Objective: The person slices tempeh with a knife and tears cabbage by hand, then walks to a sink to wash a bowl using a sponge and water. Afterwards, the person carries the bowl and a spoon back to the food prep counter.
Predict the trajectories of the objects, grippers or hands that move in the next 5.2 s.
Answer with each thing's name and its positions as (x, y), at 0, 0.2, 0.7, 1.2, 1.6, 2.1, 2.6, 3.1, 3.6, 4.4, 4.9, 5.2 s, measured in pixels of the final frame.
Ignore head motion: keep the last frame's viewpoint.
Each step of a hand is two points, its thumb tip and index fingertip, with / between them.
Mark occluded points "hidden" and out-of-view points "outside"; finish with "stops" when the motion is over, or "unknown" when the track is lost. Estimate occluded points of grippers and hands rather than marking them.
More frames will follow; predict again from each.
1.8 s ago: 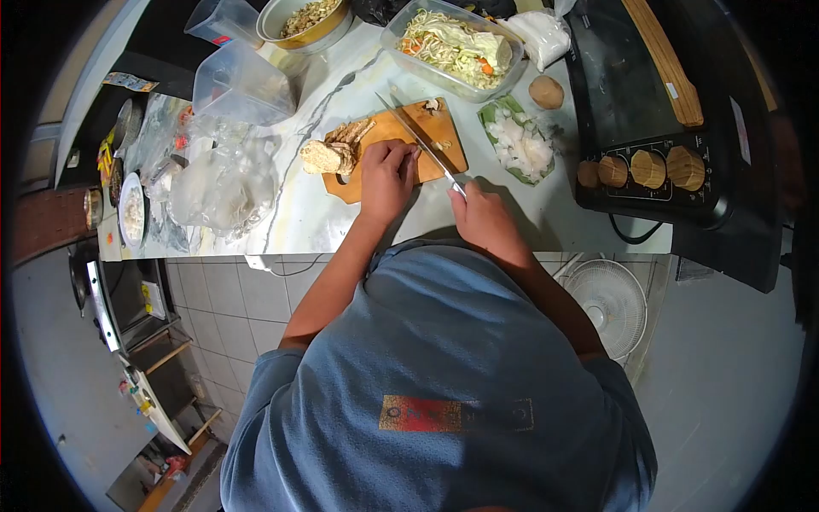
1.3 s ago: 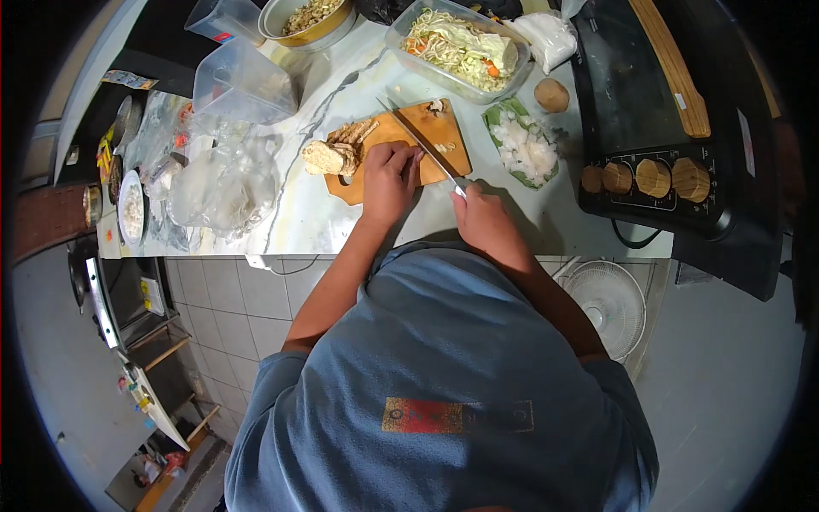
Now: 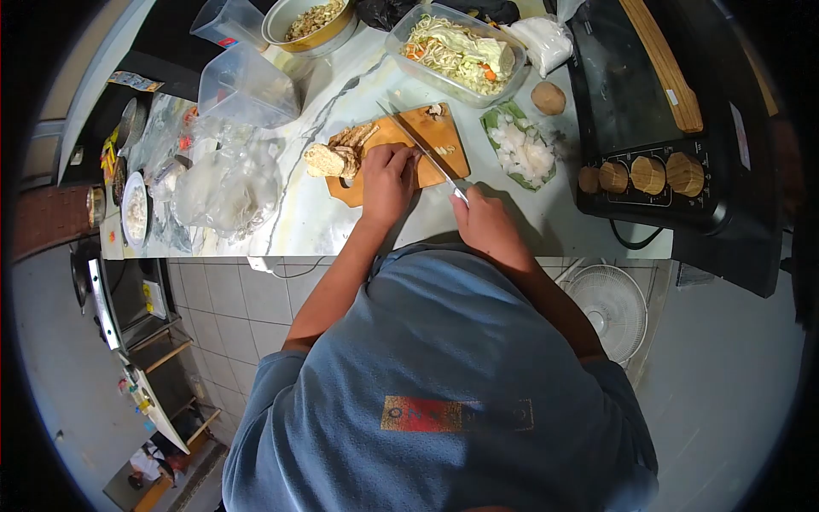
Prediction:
kitchen knife: (427, 152) (427, 153) (434, 153) (426, 151) (422, 155) (427, 154) (444, 150) (446, 152) (462, 148) (488, 173) (432, 151) (419, 133)
small garlic clove, sliced: hidden hidden hidden (414, 152) (414, 155) (426, 152) (438, 149) (435, 155) hidden hidden hidden hidden
left hand: (416, 160)/(414, 153) (416, 160)/(413, 154) (413, 162)/(411, 154) (410, 160)/(408, 150) (411, 161)/(408, 155) (410, 160)/(409, 155) (419, 158)/(419, 149) (428, 167)/(420, 145) (444, 159)/(440, 146) (412, 44)/(410, 26) (320, 96)/(320, 97) (299, 130)/(294, 120)
right hand: (454, 198)/(468, 204) (453, 198)/(467, 204) (461, 198)/(475, 203) (452, 198)/(465, 205) (449, 199)/(463, 206) (454, 201)/(469, 204) (469, 198)/(483, 204) (470, 197)/(485, 204) (483, 195)/(496, 202) (505, 230)/(515, 235) (452, 200)/(468, 199) (431, 183)/(450, 169)

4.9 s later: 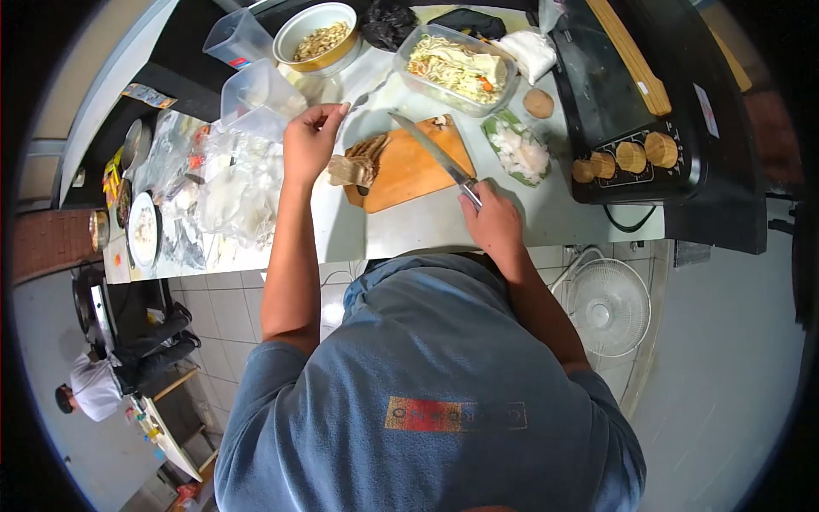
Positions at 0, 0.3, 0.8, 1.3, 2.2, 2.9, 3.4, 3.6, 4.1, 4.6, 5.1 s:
kitchen knife: (440, 157) (428, 142) (442, 160) (442, 160) hidden hidden hidden hidden hidden hidden hidden
left hand: (344, 108)/(342, 110) (324, 140)/(318, 131) (441, 203)/(439, 193) (523, 417)/(530, 410) outside outside outside outside outside outside (175, 495)/(176, 495)
right hand: (464, 198)/(477, 197) (445, 185)/(461, 171) (508, 275)/(510, 275) (479, 464)/(489, 466) outside outside outside outside (212, 510)/(213, 509) (188, 501)/(188, 500) (169, 487)/(169, 485)

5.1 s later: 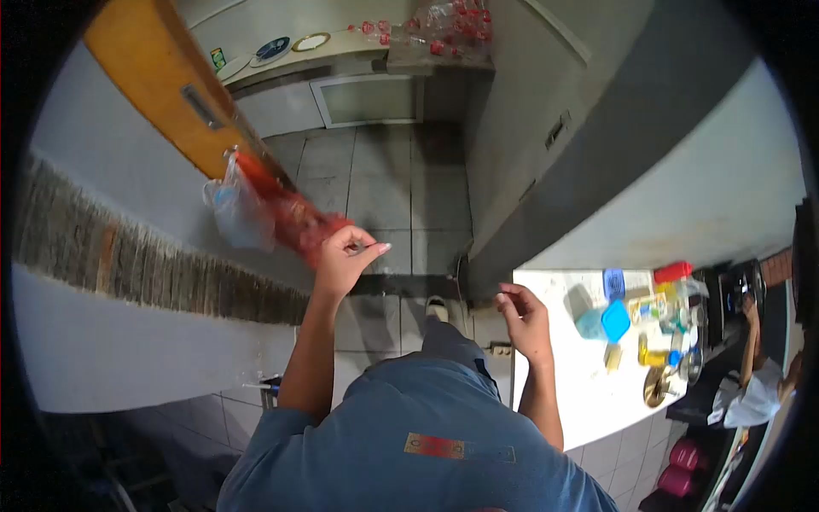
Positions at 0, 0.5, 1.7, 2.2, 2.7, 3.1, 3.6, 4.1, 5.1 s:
metal spoon: hidden hidden (264, 49) (264, 49) (264, 49) (268, 48) (271, 47) (273, 36) (312, 44)
metal spoon: hidden hidden (265, 51) (265, 51) (266, 50) (266, 52) (266, 50) (267, 38) (305, 44)
metal spoon: hidden hidden (279, 45) (279, 45) (276, 40) (280, 38) (286, 31) (302, 23) (340, 21)
left hand: (380, 249)/(373, 250) (345, 102)/(353, 108) (266, 47)/(270, 51) (258, 49)/(250, 45) (257, 56)/(255, 47) (258, 56)/(258, 54) (261, 51)/(258, 53) (261, 39)/(259, 43) (301, 45)/(299, 49)
right hand: (502, 297)/(502, 290) (458, 126)/(459, 125) (315, 25)/(317, 27) (279, 42)/(286, 40) (276, 44)/(282, 42) (283, 39)/(285, 42) (292, 32)/(292, 35) (306, 25)/(308, 28) (343, 25)/(345, 28)

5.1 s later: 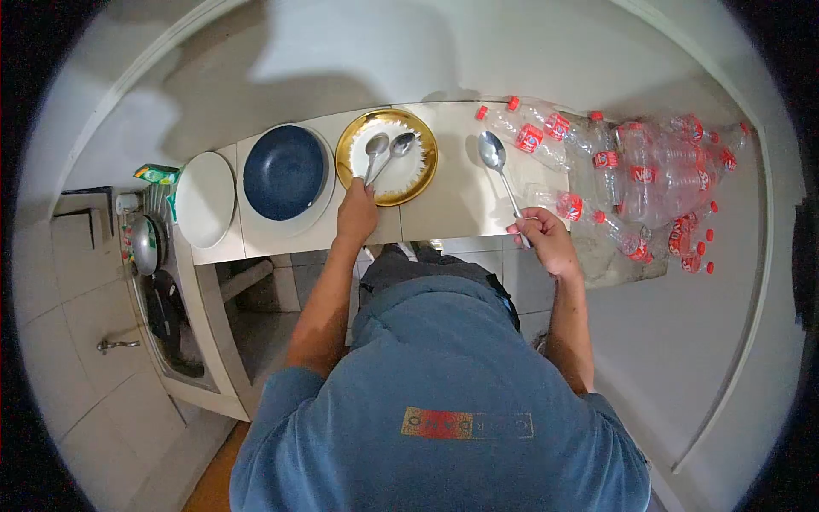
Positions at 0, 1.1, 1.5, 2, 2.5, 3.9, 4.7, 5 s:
metal spoon: (371, 160) (337, 171) (314, 196) (278, 214) (270, 192) (361, 170) (364, 186) (364, 186)
metal spoon: (504, 180) (457, 160) (401, 156) (394, 160) (393, 153) stops
left hand: (371, 188)/(364, 189) (339, 184)/(352, 179) (318, 215)/(328, 208) (284, 229)/(294, 227) (266, 213)/(277, 211) (365, 200)/(352, 199) (278, 204)/(283, 204) (266, 216)/(275, 214)
right hand: (520, 222)/(517, 217) (475, 191)/(472, 189) (426, 184)/(427, 181) (420, 184)/(426, 180) (416, 183)/(434, 182) (500, 207)/(510, 204) (469, 195)/(476, 189) (455, 193)/(460, 187)

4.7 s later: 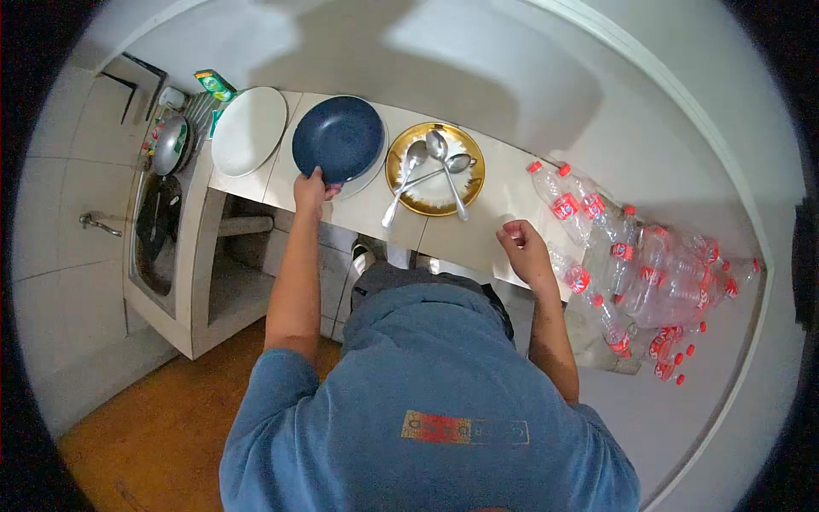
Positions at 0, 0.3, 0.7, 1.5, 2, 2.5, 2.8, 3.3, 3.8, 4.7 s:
dark blue bowl: (338, 140) (325, 144) (246, 203) (138, 299) (129, 301) (129, 285) (135, 284) (137, 294) (131, 269) (145, 217)
left hand: (318, 166)/(322, 169) (304, 171)/(311, 174) (224, 234)/(234, 233) (138, 320)/(147, 313) (132, 323)/(141, 321) (131, 305)/(139, 302) (136, 303)/(145, 301) (139, 313)/(147, 310) (132, 286)/(141, 286) (140, 235)/(148, 233)
right hand: (499, 233)/(506, 231) (488, 226)/(494, 223) (327, 184)/(333, 174) (131, 259)/(141, 258) (81, 240)/(82, 229) (80, 221)/(77, 218) (80, 218)/(78, 216) (84, 207)/(87, 199) (135, 223)/(139, 224) (191, 147)/(191, 135)

